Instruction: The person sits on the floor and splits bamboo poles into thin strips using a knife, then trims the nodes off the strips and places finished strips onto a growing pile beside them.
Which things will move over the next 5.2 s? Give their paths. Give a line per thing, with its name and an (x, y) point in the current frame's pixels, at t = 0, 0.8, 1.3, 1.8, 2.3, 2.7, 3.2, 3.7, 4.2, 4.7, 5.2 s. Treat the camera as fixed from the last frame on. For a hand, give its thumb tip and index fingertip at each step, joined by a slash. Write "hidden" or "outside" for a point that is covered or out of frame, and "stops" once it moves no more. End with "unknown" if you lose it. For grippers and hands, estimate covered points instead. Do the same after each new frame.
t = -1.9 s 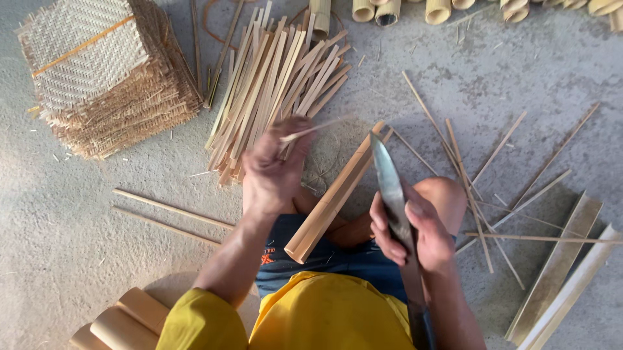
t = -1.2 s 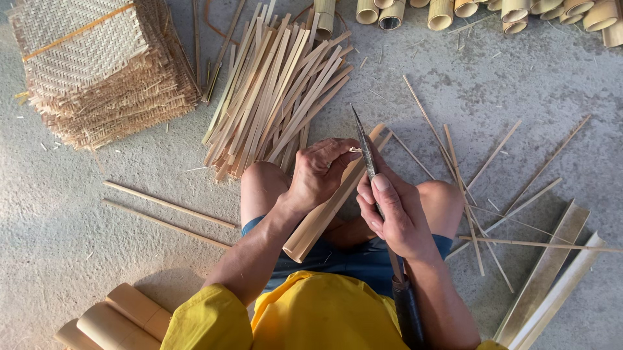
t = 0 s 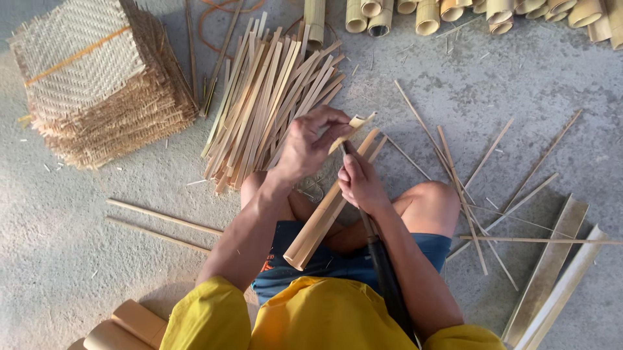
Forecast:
knife with black handle: (373, 240) (373, 247) (379, 254) (471, 247) (496, 284) (471, 279) (414, 256) (438, 257) (411, 254) (374, 240) (374, 240)
partly split bamboo tube: (331, 202) (331, 202) (331, 202) (331, 202) (331, 202) (332, 185) (329, 167) (335, 113) (333, 135) (347, 143) (344, 142)
thin bamboo strip: (350, 130) (448, 102) (343, 79) (239, 97) hidden hidden hidden hidden hidden hidden hidden
thin bamboo offcut: hidden hidden (365, 69) (516, 133) (526, 191) stops
left hand: (347, 130)/(348, 126) (350, 137)/(350, 133) (334, 104)/(341, 110) (237, 95)/(256, 108) (302, 185)/(296, 161) (300, 232)/(285, 205) (346, 190)/(310, 137) (348, 147)/(347, 131) (351, 155)/(338, 111) (345, 169)/(344, 157) (342, 166)/(342, 157)
right hand: (346, 155)/(338, 149) (347, 166)/(338, 147) (358, 174)/(347, 151) (499, 179)/(477, 184) (520, 234)/(501, 225) (492, 219)/(473, 207) (416, 208)/(393, 178) (445, 211)/(424, 178) (395, 220)/(389, 171) (349, 207)/(366, 152) (342, 207)/(360, 152)

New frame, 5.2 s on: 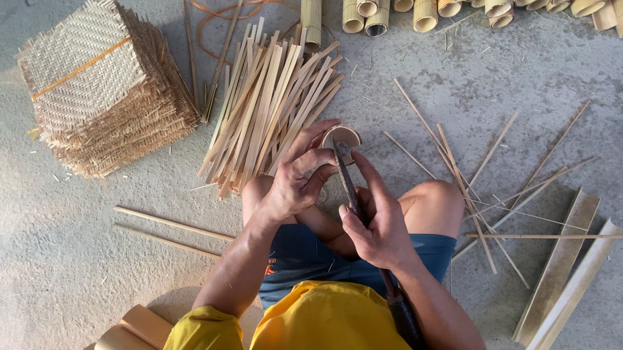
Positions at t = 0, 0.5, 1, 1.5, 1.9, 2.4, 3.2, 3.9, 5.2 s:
knife with black handle: (375, 243) (370, 242) (373, 249) (373, 249) (370, 242) (371, 244) (453, 265) (366, 249) (367, 243)
partly split bamboo tube: (341, 146) (332, 143) (337, 152) (338, 153) (338, 147) (334, 146) (283, 136) (314, 158) (321, 145)
wide bamboo slat: hidden hidden hidden hidden hidden hidden (416, 188) (435, 197) (435, 197)
left hand: (341, 169)/(340, 160) (330, 167)/(326, 157) (334, 180)/(332, 169) (337, 181)/(337, 167) (344, 176)/(342, 164) (330, 167)/(328, 160) (290, 153)/(283, 144) (325, 183)/(322, 177) (320, 167)/(320, 158)
right hand: (341, 211)/(359, 154) (338, 202)/(346, 151) (350, 223)/(364, 158) (347, 222)/(364, 159) (344, 217)/(360, 150) (341, 200)/(350, 147) (444, 213)/(447, 210) (336, 215)/(342, 160) (338, 190)/(342, 150)

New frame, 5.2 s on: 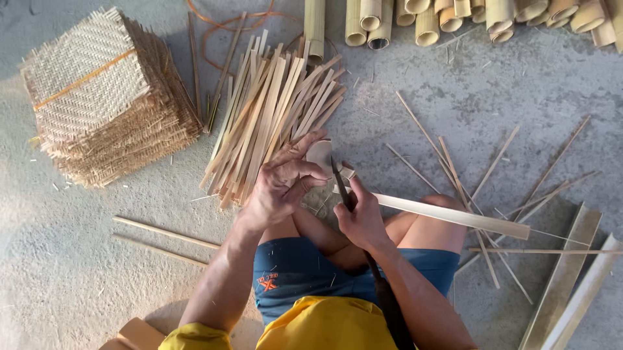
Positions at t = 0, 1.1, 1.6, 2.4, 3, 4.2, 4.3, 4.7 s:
knife with black handle: (369, 258) (366, 255) (370, 255) (368, 264) (373, 274) (366, 258) (367, 259) (366, 253)
partly split bamboo tube: (325, 162) (329, 170) (328, 164) (335, 175) (345, 184) (339, 176) (340, 177) (337, 172)
left hand: (323, 182)/(322, 173) (325, 191)/(327, 185) (333, 178)/(330, 170) (331, 198)/(333, 185) (330, 208)/(335, 202) (335, 199)/(337, 188) (337, 198)/(340, 187) (337, 192)/(339, 182)
right hand: (340, 204)/(344, 163) (334, 225)/(351, 154) (343, 209)/(361, 156) (339, 225)/(362, 162) (347, 236)/(369, 167) (343, 229)/(369, 165) (343, 227)/(368, 162) (343, 224)/(365, 157)

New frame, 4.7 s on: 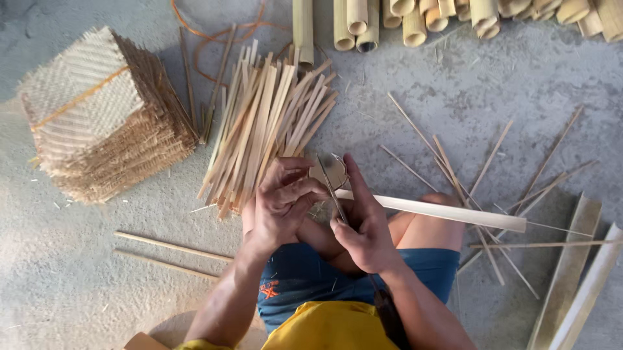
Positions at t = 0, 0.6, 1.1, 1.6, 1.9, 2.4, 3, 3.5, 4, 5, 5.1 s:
partly split bamboo tube: (328, 173) (327, 169) (337, 177) (336, 177) (328, 176) (321, 169) (327, 175) (319, 159) (332, 164) (323, 164) (328, 161)
left hand: (329, 193)/(330, 183) (314, 185)/(317, 181) (329, 200)/(331, 191) (329, 202)/(333, 194) (320, 195)/(322, 191) (315, 192)/(314, 184) (322, 201)/(324, 194) (318, 183)/(320, 177) (332, 188)/(328, 181) (326, 186)/(328, 178) (322, 187)/(326, 182)
right hand: (336, 225)/(355, 157) (334, 201)/(340, 157) (339, 229)/(362, 163) (338, 235)/(362, 167) (329, 206)/(338, 166) (336, 233)/(350, 168) (335, 238)/(352, 168) (339, 209)/(341, 165) (345, 226)/(360, 162) (332, 228)/(348, 159) (336, 224)/(354, 161)

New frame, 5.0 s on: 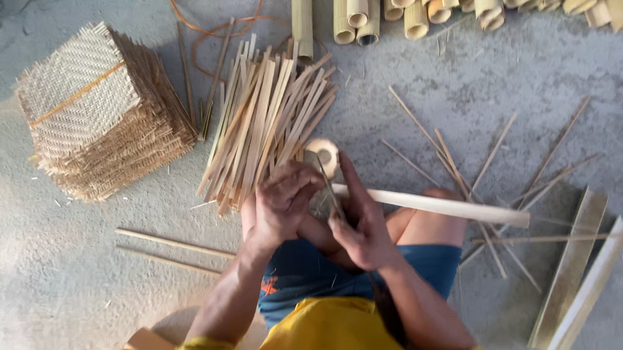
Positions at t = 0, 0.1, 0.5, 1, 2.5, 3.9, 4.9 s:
knife with black handle: (363, 255) (364, 252) (372, 250) (376, 243) (380, 256) (359, 299) (353, 297)
partly split bamboo tube: (321, 158) (326, 152) (335, 142) (332, 132) (341, 154) (220, 81) (321, 193)
long bamboo sliver: hidden hidden hidden hidden hidden (199, 163) outside
left hand: (324, 180)/(326, 172) (321, 182)/(325, 177) (327, 175)/(329, 171) (324, 165)/(325, 158) (333, 169)/(330, 162) (127, 127)/(153, 118) (316, 139)/(333, 139)
right hand: (331, 223)/(347, 153) (335, 219)/(354, 155) (340, 212)/(357, 144) (345, 202)/(350, 145) (342, 211)/(358, 143) (291, 279)/(291, 229) (405, 206)/(415, 177)

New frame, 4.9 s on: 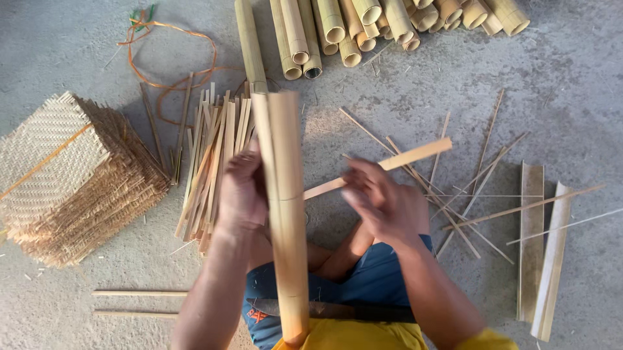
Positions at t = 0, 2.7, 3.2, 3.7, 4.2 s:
partly split bamboo tube: (286, 209) outside stops
bunch of bamboo slats: hidden (349, 240) (340, 225) (370, 183) (335, 200)
right hand: (354, 191)/(358, 163) (294, 135)/(287, 137) (346, 131)/(336, 135) (413, 96)/(394, 107) (338, 116)/(329, 122)

